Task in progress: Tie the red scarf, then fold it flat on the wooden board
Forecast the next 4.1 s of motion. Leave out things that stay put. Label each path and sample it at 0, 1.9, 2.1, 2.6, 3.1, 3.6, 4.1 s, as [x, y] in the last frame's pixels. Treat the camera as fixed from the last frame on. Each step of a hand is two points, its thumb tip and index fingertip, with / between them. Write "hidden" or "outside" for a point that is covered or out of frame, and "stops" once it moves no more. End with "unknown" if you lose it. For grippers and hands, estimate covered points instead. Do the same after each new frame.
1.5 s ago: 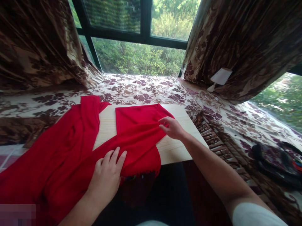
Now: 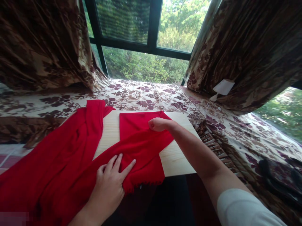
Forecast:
red fringed scarf: [139, 148] [137, 142] [137, 140] [146, 137] [147, 135] [146, 135] [144, 135]
left hand: [118, 180]/[135, 160] [127, 143]/[129, 140] [129, 134]/[129, 130] [132, 129]/[130, 130] [128, 124]/[129, 129] [132, 131]/[131, 132] [132, 134]/[134, 130]
right hand: [155, 129]/[153, 131] [105, 208]/[109, 196] [129, 176]/[128, 170] [156, 154]/[159, 150] [178, 144]/[184, 146] [179, 153]/[178, 148] [146, 152]/[143, 133]

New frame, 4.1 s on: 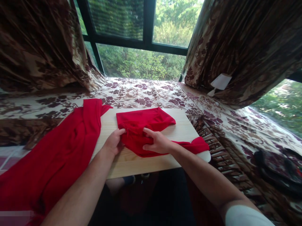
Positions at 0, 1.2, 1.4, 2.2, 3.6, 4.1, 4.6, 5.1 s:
red fringed scarf: [142, 132] [144, 124] [146, 132] [143, 141] stops
left hand: [129, 131]/[131, 127] [134, 110]/[133, 115] unknown
right hand: [143, 148]/[140, 129] [153, 141]/[151, 141] [149, 155]/[146, 151] [155, 158]/[153, 156] [162, 156]/[160, 155] [163, 151]/[160, 146] [162, 148]/[165, 146] [161, 143]/[165, 145]

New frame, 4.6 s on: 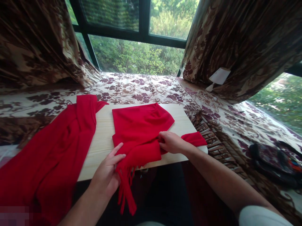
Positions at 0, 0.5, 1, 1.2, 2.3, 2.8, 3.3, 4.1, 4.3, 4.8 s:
left hand: [128, 156]/[122, 143] [130, 156]/[129, 142] [129, 156]/[128, 140] [127, 154]/[128, 142] [131, 155]/[128, 142] [131, 153]/[127, 142] [131, 142]/[130, 137] [153, 148]/[151, 132] stops
right hand: [160, 144]/[162, 142] [158, 139]/[163, 141] [166, 139]/[165, 137] [167, 139]/[168, 137] [156, 147]/[158, 147] [160, 168]/[159, 172] [176, 135]/[174, 136] [172, 140]/[168, 134] [176, 141]/[175, 139] [193, 137]/[193, 135]

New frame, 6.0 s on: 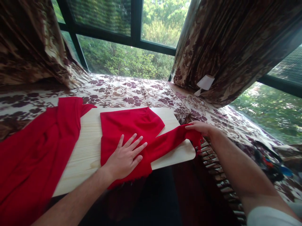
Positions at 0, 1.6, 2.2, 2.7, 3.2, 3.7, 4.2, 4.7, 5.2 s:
left hand: [141, 155]/[148, 142] [145, 170]/[148, 153] [145, 169]/[146, 154] [144, 168]/[147, 151] [143, 166]/[148, 147] [143, 166]/[147, 145] [143, 166]/[149, 146] unknown
right hand: [184, 129]/[185, 129] [151, 111]/[155, 113] [153, 106]/[153, 105] [158, 98]/[158, 98] [154, 103]/[157, 106] [155, 97]/[155, 98] [169, 94]/[164, 98] unknown

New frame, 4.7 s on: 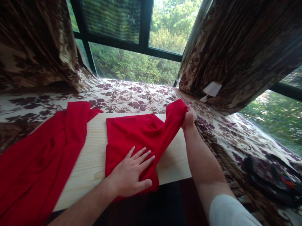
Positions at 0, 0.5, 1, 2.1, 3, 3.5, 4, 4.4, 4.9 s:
red fringed scarf: [136, 147] [136, 146] [136, 147] [136, 151] [137, 148] [136, 145] [134, 149] [135, 150] [134, 155]

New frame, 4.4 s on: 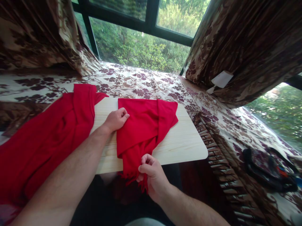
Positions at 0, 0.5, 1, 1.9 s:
left hand: [129, 115]/[126, 117] [128, 115]/[125, 117] [123, 109]/[124, 107] [130, 117]/[123, 121]
right hand: [138, 170]/[144, 164] [145, 193]/[149, 181] [161, 122]/[160, 123] [168, 116]/[167, 118]

